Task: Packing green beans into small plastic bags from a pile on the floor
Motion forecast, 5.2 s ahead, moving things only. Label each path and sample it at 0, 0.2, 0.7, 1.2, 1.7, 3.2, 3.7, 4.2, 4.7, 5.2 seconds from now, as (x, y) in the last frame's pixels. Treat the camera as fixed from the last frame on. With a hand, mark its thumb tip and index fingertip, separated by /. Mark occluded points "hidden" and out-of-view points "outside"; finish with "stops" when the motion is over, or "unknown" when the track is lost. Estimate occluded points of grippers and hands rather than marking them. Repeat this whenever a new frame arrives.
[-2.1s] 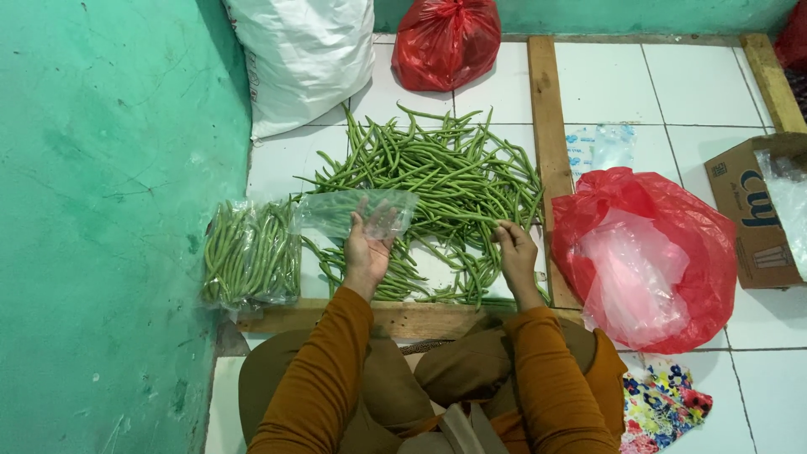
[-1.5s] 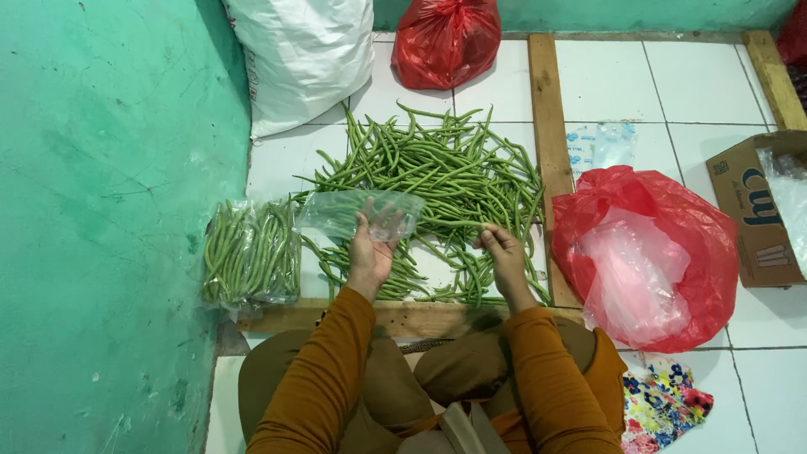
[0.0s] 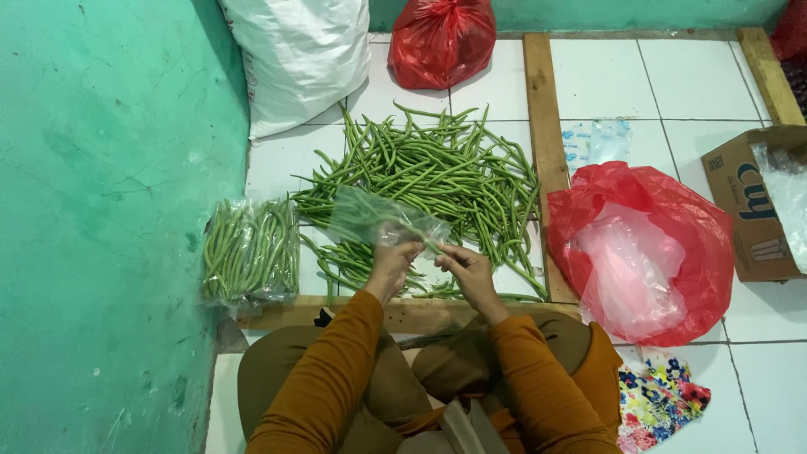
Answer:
small clear plastic bag: (386, 222) (395, 225) (405, 229) (395, 228) (374, 227) (363, 223) (389, 226) (408, 250) (410, 275) (401, 283)
green bean: (410, 228) (417, 231) (427, 234) (410, 234) (375, 220) (355, 217) hidden hidden hidden hidden
green bean: hidden hidden hidden hidden hidden (466, 219) (432, 230) (425, 244) hidden hidden
left hand: (424, 239)/(405, 225) (448, 251)/(438, 236) (443, 240)/(434, 222) (421, 224)/(406, 222) (375, 213)/(374, 209) (354, 215)/(358, 214) (393, 223)/(395, 222) (431, 261)/(423, 251) (425, 270)/(425, 267) (409, 271)/(412, 266)
right hand: (437, 257)/(437, 245) (443, 251)/(449, 245) (444, 256)/(455, 249) (444, 259)/(446, 250) (475, 281)/(481, 285) (498, 230)/(498, 226) (467, 243)/(466, 234) (462, 262)/(466, 257) (460, 292)/(463, 270) (462, 289)/(464, 279)

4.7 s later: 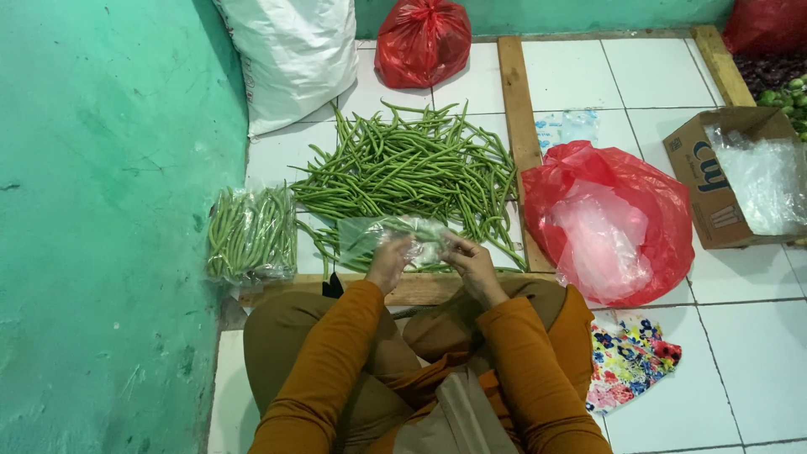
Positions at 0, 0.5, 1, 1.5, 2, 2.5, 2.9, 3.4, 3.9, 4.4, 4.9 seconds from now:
small clear plastic bag: (395, 241) (387, 249) (392, 251) (397, 252) (409, 264) (387, 263) (366, 257) stops
green bean: hidden hidden hidden hidden hidden hidden hidden hidden hidden (467, 220) (447, 230)
left hand: (408, 236)/(409, 235) (395, 240)/(398, 237) (414, 255)/(407, 246) (426, 263)/(413, 250) (406, 254)/(410, 252) (370, 248)/(377, 244) (333, 244)/(346, 234) (327, 248)/(339, 233) (331, 250)/(341, 234) stops
right hand: (439, 251)/(442, 234) (441, 248)/(443, 241) (437, 254)/(438, 248) (441, 255)/(450, 244) (442, 264)/(442, 251) (439, 266)/(441, 254) (480, 237)/(480, 232) (457, 267)/(449, 256) (466, 261)/(458, 257) (475, 233)/(474, 229) (475, 236)/(472, 230)

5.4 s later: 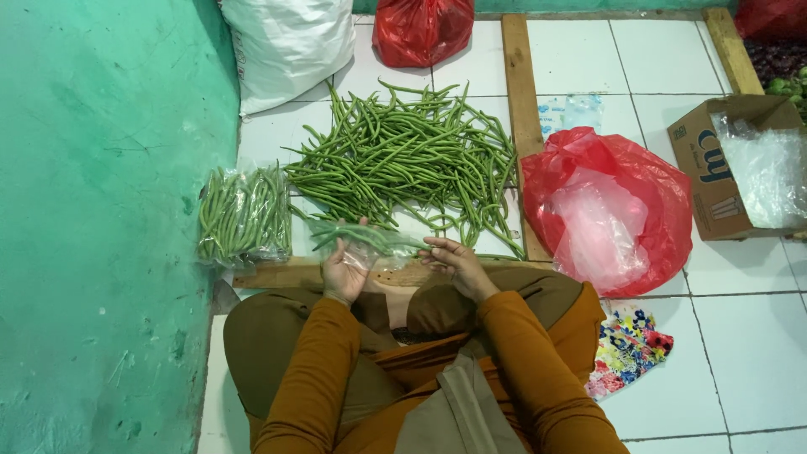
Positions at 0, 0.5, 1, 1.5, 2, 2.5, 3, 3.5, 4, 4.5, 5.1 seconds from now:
small clear plastic bag: (367, 242) (375, 247) (374, 234) (390, 238) (396, 243) (402, 245) (395, 249) (385, 246) (367, 227) (368, 218) (371, 214)
green bean: (403, 245) (386, 243) hidden hidden hidden hidden hidden hidden hidden hidden hidden
left hand: (337, 237)/(341, 218) (376, 245)/(375, 224) (394, 242)/(385, 230) (422, 264)/(415, 250) (412, 253)/(407, 247) (383, 240)/(387, 236) (382, 248)/(384, 243) (371, 244)/(373, 240) (350, 226)/(353, 228) (340, 217)/(354, 213) (340, 216)/(351, 215)
right hand: (433, 251)/(425, 238) (417, 260)/(418, 252) (413, 267)/(413, 263) (427, 255)/(430, 250) (429, 249)/(430, 239) (441, 241)/(438, 236) (443, 240)/(443, 235) (422, 258)/(426, 239) (444, 226)/(450, 221) (479, 206)/(478, 203) (477, 219)/(482, 210)

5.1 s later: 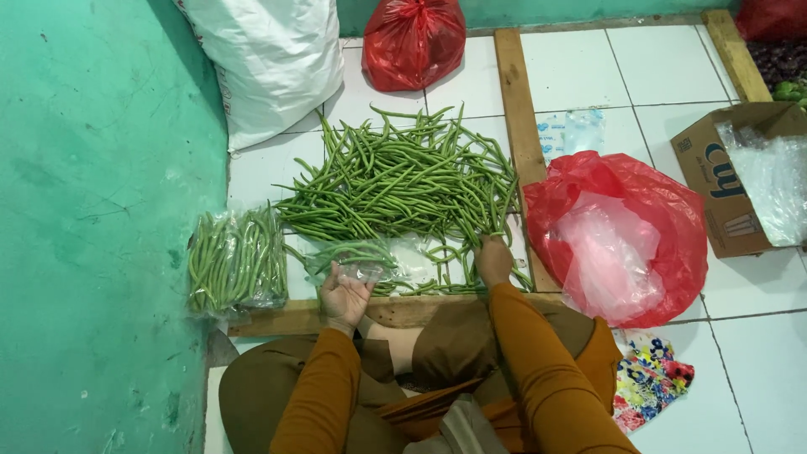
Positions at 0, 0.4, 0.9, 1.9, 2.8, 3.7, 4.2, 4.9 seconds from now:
small clear plastic bag: (363, 260) (359, 260) (354, 263) (365, 271) (379, 280) (352, 272) stops
green bean: hidden (492, 212) (486, 208) (393, 272) hidden hidden hidden hidden
left hand: (331, 264)/(343, 262) (328, 265)/(339, 264) (325, 267)/(337, 265) (386, 285)/(372, 280) (386, 283)/(389, 280) (342, 269)/(346, 267) (345, 269)/(351, 269) (350, 270)/(353, 269)
right hand: (476, 250)/(481, 240) (485, 239)/(489, 239) (511, 229)/(512, 229) (426, 275)/(432, 272) (403, 297)/(411, 290) (469, 241)/(465, 230) (477, 238)/(479, 227) (488, 230)/(488, 227)

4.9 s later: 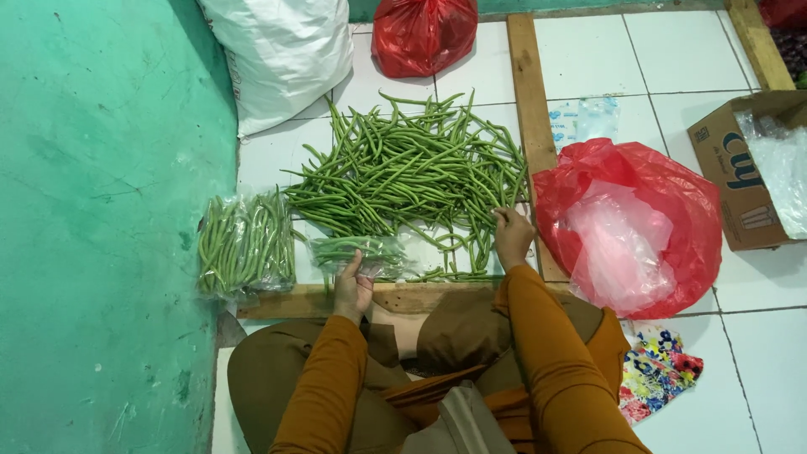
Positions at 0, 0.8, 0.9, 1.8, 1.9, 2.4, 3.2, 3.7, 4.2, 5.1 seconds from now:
small clear plastic bag: (361, 255) (357, 247) (357, 245) (365, 249) (367, 252) (380, 261) (390, 273) (413, 265) (435, 279) (424, 278)
green bean: (483, 193) (485, 201) (478, 207) (430, 244) (424, 246) (392, 266) hidden hidden hidden hidden
left hand: (358, 252)/(362, 251) (356, 252)/(355, 251) (358, 257)/(356, 255) (375, 267)/(364, 255) (380, 268)/(366, 253) (397, 280)/(389, 264) (409, 264)/(375, 267) (385, 269)/(375, 269) (434, 303)/(425, 290) (426, 295)/(422, 288)
right hand: (496, 214)/(497, 211) (524, 227)/(525, 218) (521, 229)/(520, 218) (469, 254)/(467, 245) (459, 257)/(456, 248) (425, 282)/(425, 273) (413, 281)/(419, 269) (451, 262)/(450, 257) (452, 265)/(450, 261) (431, 281)/(438, 274)

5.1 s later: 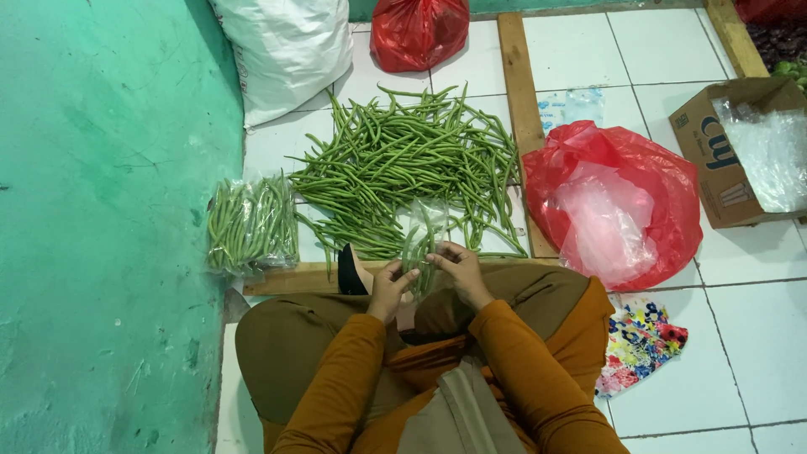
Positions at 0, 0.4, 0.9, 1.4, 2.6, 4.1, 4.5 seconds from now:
small clear plastic bag: (421, 252) (422, 253) (425, 256) (432, 273) (381, 243) (354, 246) (355, 245)
left hand: (423, 269)/(419, 263) (420, 270)/(417, 264) (410, 263)/(410, 255) (425, 300)/(425, 268) (370, 245)/(376, 234) (349, 239)/(329, 237) (343, 237)/(331, 238)
right hand: (428, 255)/(434, 248) (427, 257)/(432, 251) (442, 244)/(447, 230) (463, 231)/(469, 236) (403, 261)/(403, 259) (477, 238)/(475, 235) (475, 244)/(471, 229)

